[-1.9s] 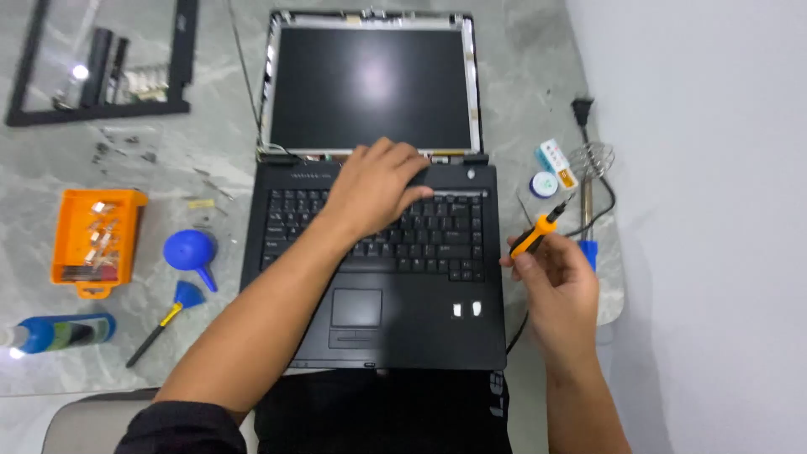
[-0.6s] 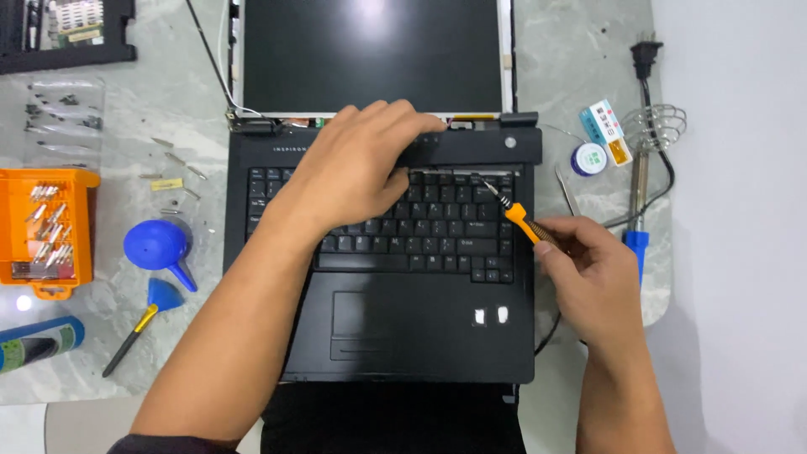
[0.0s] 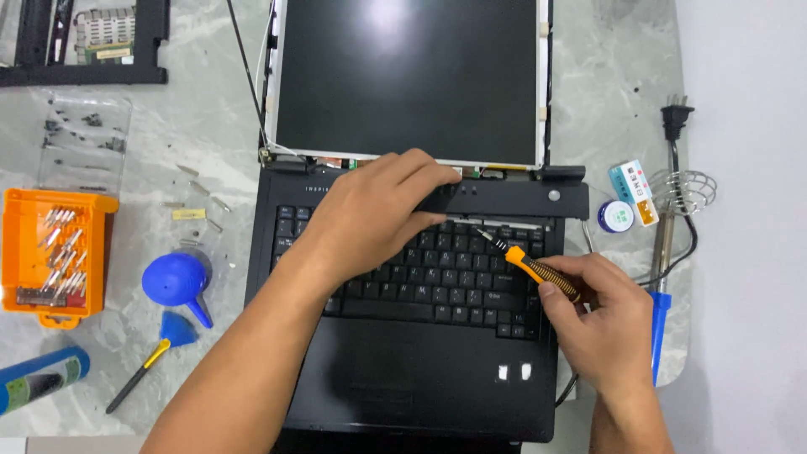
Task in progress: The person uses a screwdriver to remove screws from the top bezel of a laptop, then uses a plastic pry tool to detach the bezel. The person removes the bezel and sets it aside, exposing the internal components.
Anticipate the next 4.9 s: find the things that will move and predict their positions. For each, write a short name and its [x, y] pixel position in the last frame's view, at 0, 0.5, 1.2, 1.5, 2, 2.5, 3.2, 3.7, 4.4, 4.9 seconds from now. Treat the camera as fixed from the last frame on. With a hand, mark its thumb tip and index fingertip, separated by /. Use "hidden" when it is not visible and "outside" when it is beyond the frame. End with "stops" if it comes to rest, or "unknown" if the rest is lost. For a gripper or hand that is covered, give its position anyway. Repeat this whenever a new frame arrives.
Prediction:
orange and black screwdriver: [530, 266] [527, 254] [516, 244] [505, 241] [500, 232] [500, 231] [490, 225] [473, 230] [488, 228] [514, 233]
right hand: [547, 284]/[542, 267] [549, 274]/[540, 255] [531, 261]/[529, 243] [521, 257]/[515, 241] [504, 246]/[517, 223] [504, 244]/[516, 220] [492, 235]/[513, 239] [468, 243]/[472, 211] [503, 242]/[512, 200] [532, 248]/[552, 222]

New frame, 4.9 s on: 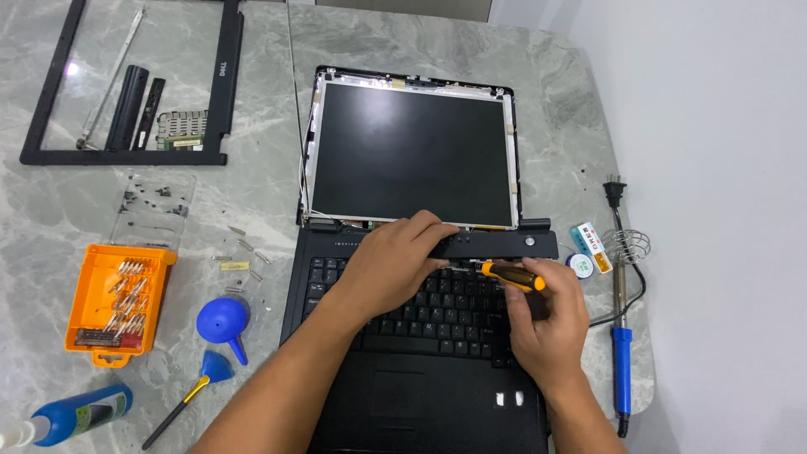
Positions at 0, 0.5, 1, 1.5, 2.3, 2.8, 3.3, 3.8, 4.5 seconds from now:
left hand: [444, 262]/[454, 228] [444, 264]/[455, 230] [443, 263]/[451, 235] [446, 267]/[448, 238] [449, 271]/[446, 241] [440, 262]/[447, 238] [432, 265]/[445, 237] [437, 262]/[442, 241] [441, 242]/[446, 235]
right hand: [515, 284]/[528, 263] [524, 282]/[540, 273] [524, 268]/[539, 274] [522, 271]/[542, 275] [523, 276]/[544, 276] [518, 281]/[544, 273] [518, 284]/[538, 271] [511, 291]/[533, 276] [513, 279]/[555, 264]

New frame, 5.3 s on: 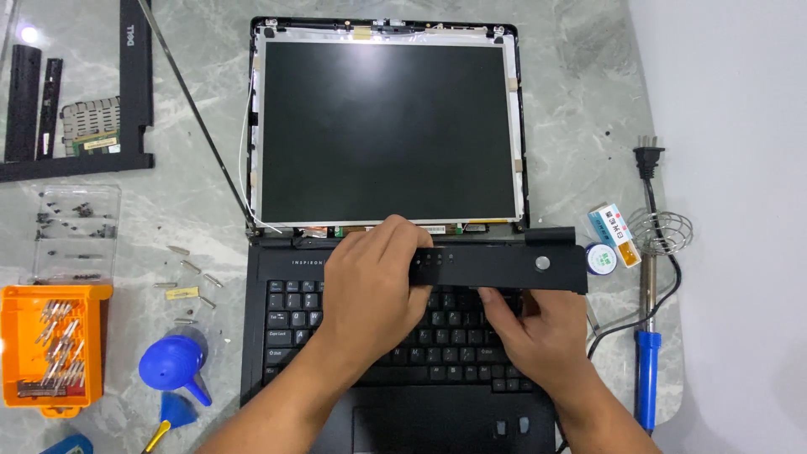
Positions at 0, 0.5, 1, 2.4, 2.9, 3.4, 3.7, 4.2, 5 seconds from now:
orange and black screwdriver: hidden [484, 284] [472, 272] [488, 288] [471, 304] [471, 298] [459, 321] [461, 302] [447, 307]
left hand: [422, 256]/[421, 256] [413, 262]/[432, 247] [421, 303]/[416, 246] [440, 283]/[432, 243] [423, 294]/[419, 248] [425, 282]/[418, 235] stops
right hand: [487, 287]/[489, 266] [472, 289]/[486, 256] [474, 275]/[493, 256] [462, 288]/[499, 296] [488, 309]/[495, 282] [461, 293]/[492, 277] [490, 327]/[487, 290] [474, 301]/[490, 289] [467, 308]/[494, 308]

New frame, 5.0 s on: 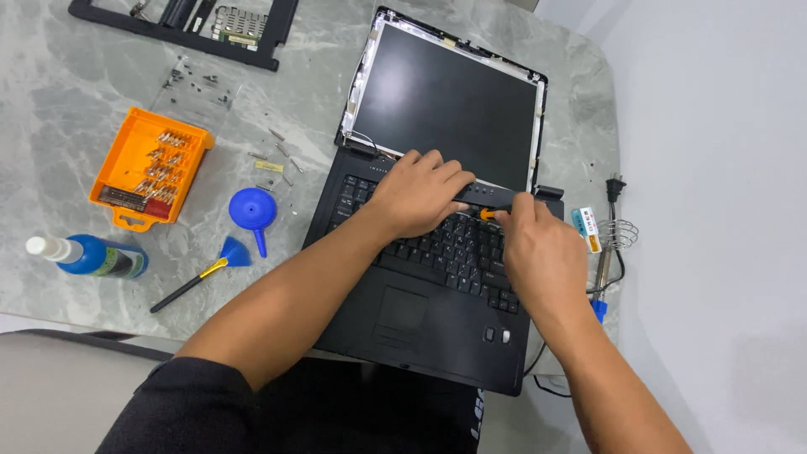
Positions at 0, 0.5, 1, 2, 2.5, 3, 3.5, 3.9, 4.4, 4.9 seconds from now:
orange and black screwdriver: [487, 214] [493, 212] [493, 214] [494, 212] [489, 214] [491, 214] [499, 214] [500, 212] [497, 220] [508, 219]
right hand: [503, 214]/[520, 220] [499, 213]/[524, 220] [510, 221]/[514, 217] [506, 219]/[516, 210] [506, 206]/[526, 212] [508, 214]/[533, 219] [507, 228]/[503, 204] [501, 218]/[517, 210] [486, 224]/[506, 204] [503, 216]/[510, 208]

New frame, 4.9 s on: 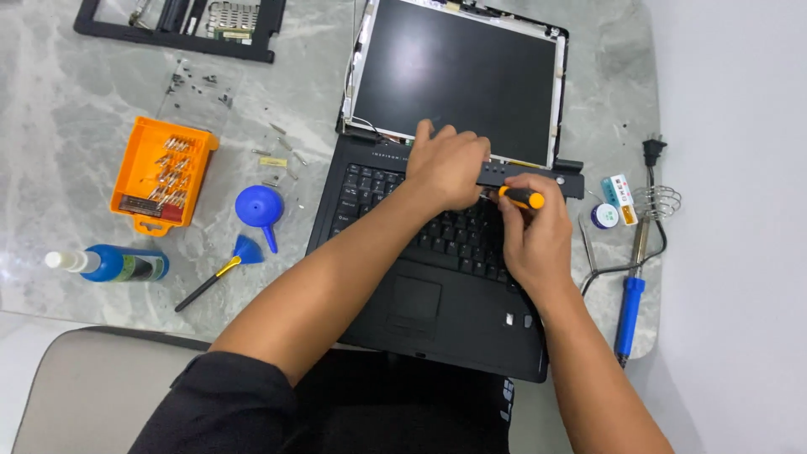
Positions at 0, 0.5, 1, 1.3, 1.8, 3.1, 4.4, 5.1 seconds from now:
orange and black screwdriver: [517, 195] [582, 213] [578, 192] [523, 180] [514, 181] [524, 187] [514, 174] [519, 182]
black laptop hinge cover strip with power button: [496, 174] [499, 173] [499, 162] stops
right hand: [511, 192]/[518, 183] [582, 210]/[588, 205] [575, 189]/[581, 183] [524, 182]/[540, 163] [501, 187]/[518, 171] [518, 189]/[530, 161] [497, 175]/[513, 170] [519, 182]/[531, 151]

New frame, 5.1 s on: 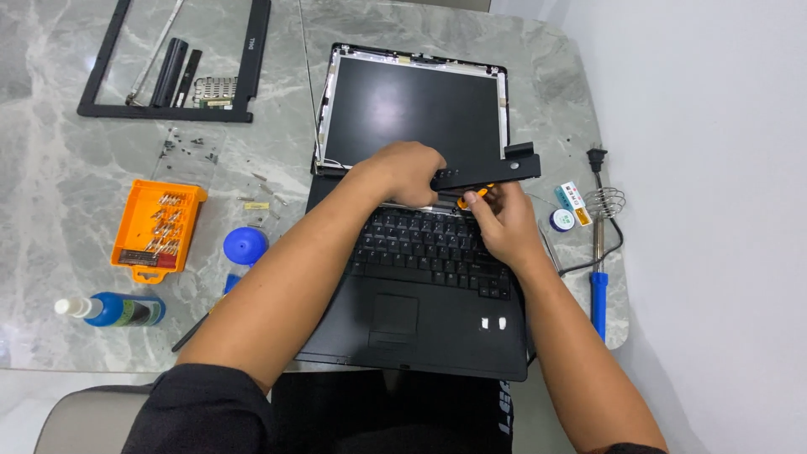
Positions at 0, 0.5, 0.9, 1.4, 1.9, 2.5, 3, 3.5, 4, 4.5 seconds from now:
orange and black screwdriver: [475, 197] [476, 197] [467, 199] [465, 193] [465, 199] [464, 199] [467, 199] [468, 200] [471, 199] [508, 202]
right hand: [475, 197]/[481, 169] [482, 200]/[471, 170] [474, 193]/[484, 178] [463, 193]/[486, 176] [477, 192]/[478, 177] [469, 190]/[472, 188] [473, 186]/[487, 187] [476, 194]/[479, 187] [476, 190]/[484, 186] [518, 185]/[517, 172]

